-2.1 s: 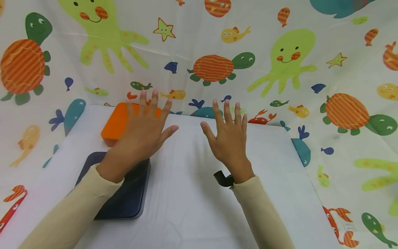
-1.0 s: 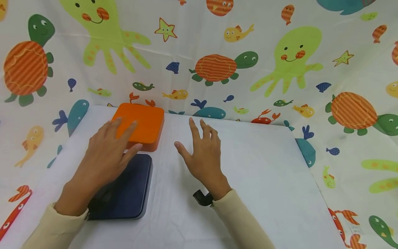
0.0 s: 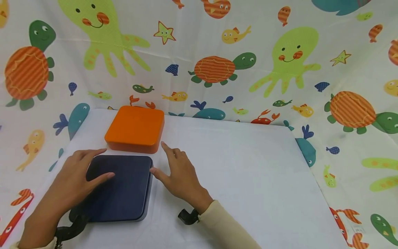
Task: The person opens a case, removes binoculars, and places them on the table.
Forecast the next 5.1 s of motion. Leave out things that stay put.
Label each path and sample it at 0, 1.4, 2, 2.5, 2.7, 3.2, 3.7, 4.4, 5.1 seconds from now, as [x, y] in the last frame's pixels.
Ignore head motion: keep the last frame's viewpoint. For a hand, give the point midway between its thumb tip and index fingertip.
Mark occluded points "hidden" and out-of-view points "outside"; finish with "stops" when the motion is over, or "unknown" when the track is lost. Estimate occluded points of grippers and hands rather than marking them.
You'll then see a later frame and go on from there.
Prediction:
dark blue square lid: [115, 187] [115, 188] [115, 188] [113, 189] [108, 186] [113, 186] [129, 185] [151, 185] [177, 187]
left hand: [106, 163] [87, 175] [89, 174] [86, 175] [80, 174] [84, 172] [101, 171] [124, 170] [152, 173]
right hand: [152, 155] [142, 175] [142, 177] [141, 178] [140, 176] [145, 173] [160, 173] [180, 176] [204, 180]

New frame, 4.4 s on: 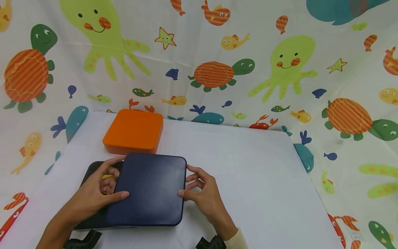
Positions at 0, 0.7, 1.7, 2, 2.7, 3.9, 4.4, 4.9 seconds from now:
dark blue square lid: [149, 189] [176, 191] [197, 194] [199, 195] [195, 194] stops
left hand: [122, 174] [151, 177] [174, 181] [176, 182] [173, 185] [175, 187] [174, 184] [142, 182]
right hand: [178, 180] [203, 184] [221, 188] [222, 188] [217, 189] [216, 187] [203, 177] [179, 173]

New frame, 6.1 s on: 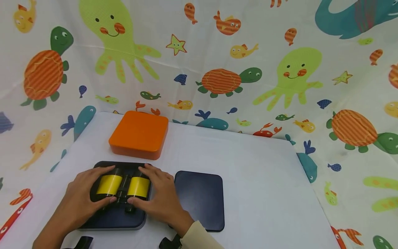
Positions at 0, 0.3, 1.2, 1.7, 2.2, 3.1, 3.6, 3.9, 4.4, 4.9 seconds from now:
yellow and black binoculars: [123, 189] [123, 188] [119, 190] [119, 191] [118, 192] [116, 192] [131, 189] [145, 188] [168, 190] [188, 194]
left hand: [111, 185] [110, 187] [105, 190] [100, 194] [98, 193] [97, 187] [109, 181] [125, 181] [150, 184] [172, 188]
right hand: [129, 183] [124, 186] [124, 187] [126, 188] [125, 190] [129, 187] [143, 184] [157, 185] [178, 188] [197, 191]

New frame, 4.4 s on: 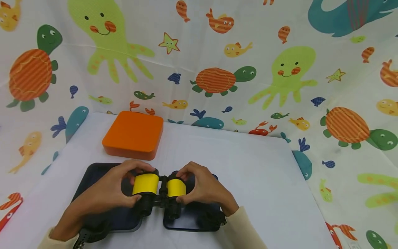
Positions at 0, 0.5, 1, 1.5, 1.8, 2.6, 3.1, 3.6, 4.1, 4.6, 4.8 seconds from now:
yellow and black binoculars: [162, 191] [182, 194] [195, 196] [211, 196] [219, 197] [236, 199] [243, 201] [245, 203] [247, 203] stops
left hand: [144, 185] [166, 189] [179, 191] [197, 192] [203, 194] [221, 196] [230, 199] [232, 202] [234, 203] stops
right hand: [172, 189] [193, 191] [205, 194] [221, 194] [228, 195] [244, 198] [252, 202] [254, 204] [255, 204] stops

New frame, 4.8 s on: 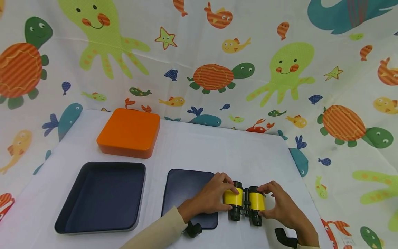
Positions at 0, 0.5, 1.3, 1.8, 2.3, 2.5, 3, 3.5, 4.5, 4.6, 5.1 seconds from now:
left hand: [232, 202] [225, 187] [185, 151] [158, 137] [137, 126] [131, 123] [117, 120] [108, 123] [103, 125] stops
right hand: [254, 203] [246, 186] [207, 155] [185, 141] [167, 135] [160, 133] [152, 127] [149, 129] [145, 129] stops

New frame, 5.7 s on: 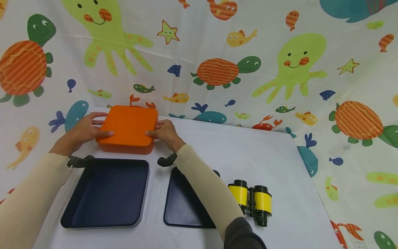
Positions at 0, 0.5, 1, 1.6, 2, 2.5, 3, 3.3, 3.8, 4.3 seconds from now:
orange square lid: [127, 126] [127, 125] [123, 124] [122, 121] [134, 124] [157, 127] [176, 132] [184, 134] [190, 138] [191, 140]
left hand: [104, 123] [103, 123] [97, 122] [96, 118] [108, 121] [132, 124] [153, 130] [161, 131] [169, 135] [171, 138]
right hand: [146, 128] [146, 128] [144, 127] [144, 122] [156, 125] [176, 130] [194, 136] [200, 138] [206, 142] [207, 143]

